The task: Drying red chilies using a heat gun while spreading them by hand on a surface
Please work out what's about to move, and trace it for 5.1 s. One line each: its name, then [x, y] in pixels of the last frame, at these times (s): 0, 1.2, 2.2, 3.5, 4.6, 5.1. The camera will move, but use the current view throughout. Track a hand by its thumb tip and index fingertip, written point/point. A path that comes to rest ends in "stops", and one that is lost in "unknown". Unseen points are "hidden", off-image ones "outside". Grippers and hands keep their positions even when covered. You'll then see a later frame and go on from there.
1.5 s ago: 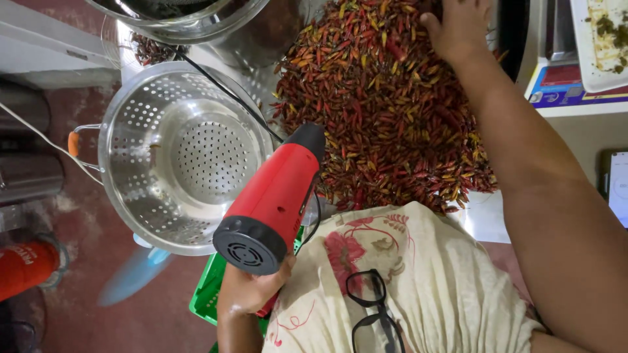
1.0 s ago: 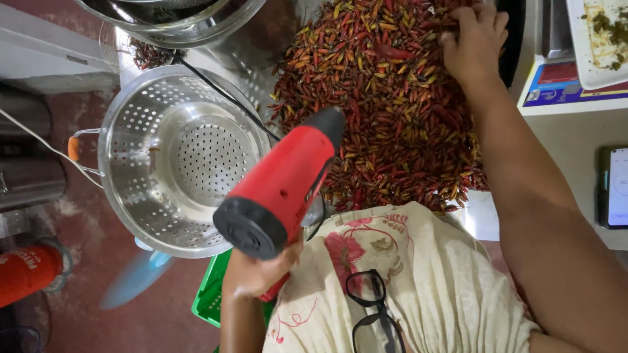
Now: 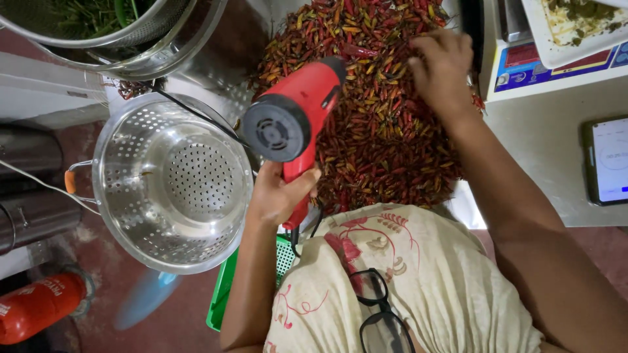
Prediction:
red heat gun: [296, 116] [297, 115] [304, 80] [308, 61] [329, 60] outside
left hand: [318, 173]/[314, 173] [312, 172]/[307, 165] [316, 127]/[313, 109] [319, 111]/[311, 96] [340, 111]/[327, 92] [344, 13]/[339, 13]
right hand: [411, 60]/[412, 44] [474, 109]/[472, 100] [479, 117]/[471, 111] [476, 115]/[472, 113] stops

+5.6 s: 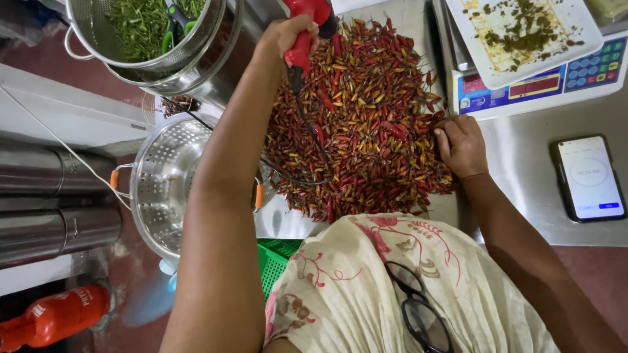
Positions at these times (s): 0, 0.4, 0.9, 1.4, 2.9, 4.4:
red heat gun: [306, 20] [312, 23] [316, 21] [313, 23] [374, 27] [370, 27]
left hand: [314, 28]/[312, 32] [321, 33]/[319, 36] [324, 29]/[324, 33] [323, 31]/[320, 35] [382, 47]/[378, 44] [380, 39]/[375, 35]

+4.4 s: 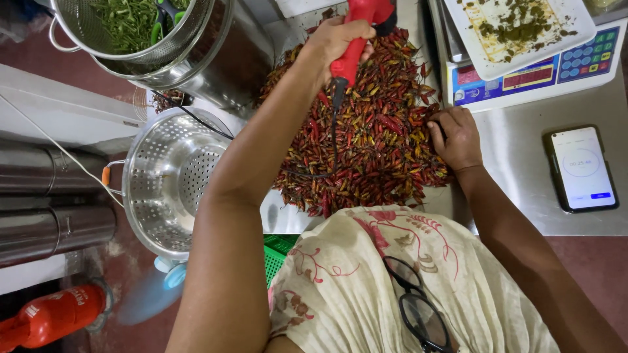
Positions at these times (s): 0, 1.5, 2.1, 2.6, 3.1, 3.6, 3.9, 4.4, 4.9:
red heat gun: [363, 22] [283, 28] [289, 22] [307, 33] [307, 80] [322, 121] [347, 134] [278, 125] [268, 130]
pile of red chilies: [359, 122] [359, 122] [359, 122] [359, 122] [359, 122] [359, 122] [359, 122] [359, 122] [343, 113]
left hand: [373, 34]/[368, 30] [291, 39]/[290, 37] [297, 36]/[292, 32] [317, 49]/[310, 45] [326, 120]/[322, 105] [335, 166]/[332, 139] [355, 178]/[354, 156] [304, 168]/[293, 148] [290, 170]/[283, 153]
right hand: [431, 121]/[433, 121] [431, 122]/[433, 120] [431, 122]/[433, 122] [432, 121]/[434, 120] [429, 121]/[433, 120] [427, 121]/[431, 122] [426, 120]/[430, 122] [423, 123]/[425, 120] [355, 109]/[365, 82]

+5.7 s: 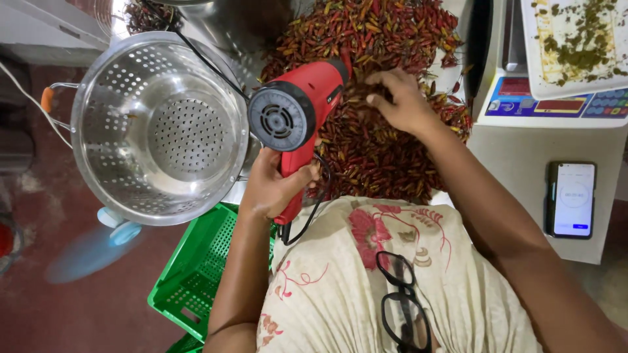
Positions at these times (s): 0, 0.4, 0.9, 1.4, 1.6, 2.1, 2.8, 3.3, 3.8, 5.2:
red heat gun: [297, 114] [293, 112] [296, 111] [314, 119] [301, 124] [290, 130] [284, 110] [283, 118] [287, 121] [281, 127]
pile of red chilies: [371, 102] [367, 100] [370, 98] [370, 96] [365, 96] [367, 94] [363, 92] [366, 96] [371, 104] [366, 110]
left hand: [317, 169]/[315, 149] [313, 169]/[307, 150] [309, 166]/[312, 150] [320, 175]/[317, 161] [312, 178]/[309, 166] [302, 179]/[298, 169] [297, 165]/[294, 157] [296, 170]/[295, 164] [298, 170]/[297, 161] [294, 174]/[293, 171]
right hand: [370, 95]/[371, 80] [395, 53]/[403, 32] [392, 83]/[390, 64] [403, 73]/[419, 39] [376, 105]/[381, 65] [331, 32]/outside [390, 30]/[377, 8] [376, 40]/[381, 20] outside [351, 20]/[348, 27]

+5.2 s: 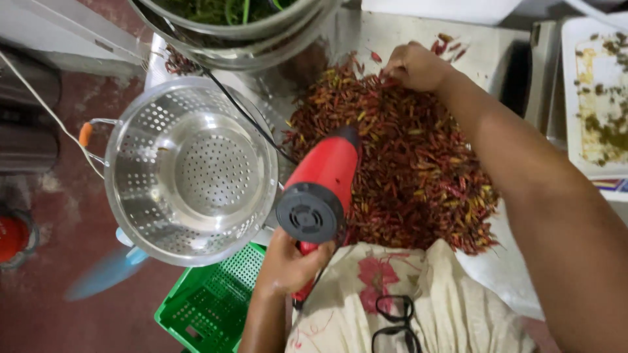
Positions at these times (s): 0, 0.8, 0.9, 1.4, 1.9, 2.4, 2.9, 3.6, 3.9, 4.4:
red heat gun: [319, 191] [327, 211] [328, 212] [342, 193] [351, 193] [339, 203] [341, 197] [331, 206] [336, 203] [351, 196]
left hand: [329, 241]/[328, 237] [337, 268]/[336, 268] [336, 269]/[338, 271] [353, 253]/[348, 252] [358, 257]/[360, 254] [350, 262]/[349, 262] [349, 256]/[352, 257] [345, 265]/[343, 263] [347, 262]/[346, 257] [362, 258]/[363, 257]
right hand: [388, 70]/[385, 76] [447, 134]/[443, 120] [430, 156]/[434, 123] [430, 138]/[427, 115] [455, 168]/[455, 161] [422, 110]/[422, 101] [451, 143]/[440, 138] [437, 119]/[427, 109] [437, 122]/[430, 112] [480, 153]/[470, 151]

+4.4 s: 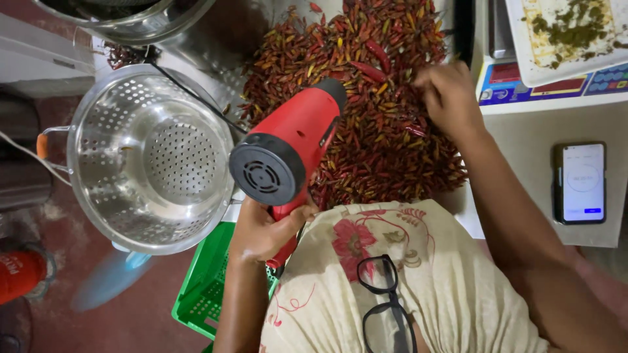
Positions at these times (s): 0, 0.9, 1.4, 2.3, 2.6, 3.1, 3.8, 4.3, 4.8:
red heat gun: [286, 149] [328, 105] [352, 74] [370, 56] [391, 50] [407, 57] [332, 94] [288, 148] [304, 143]
pile of red chilies: [355, 106] [376, 113] [376, 113] [376, 113] [376, 113] [376, 113] [376, 113] [360, 102] [364, 104]
left hand: [309, 207]/[310, 207] [345, 170]/[347, 146] [361, 131]/[357, 104] [383, 122]/[378, 87] [398, 123]/[396, 87] [410, 131]/[407, 95] [351, 165]/[346, 128] [309, 207]/[312, 185] [323, 205]/[326, 182]
right hand: [429, 87]/[418, 87] [476, 127]/[473, 123] [476, 127]/[475, 123] [471, 127]/[473, 124] [474, 127]/[474, 125] [475, 126]/[473, 125] [462, 66]/[458, 58] [447, 44]/[450, 21] [421, 73]/[423, 76]

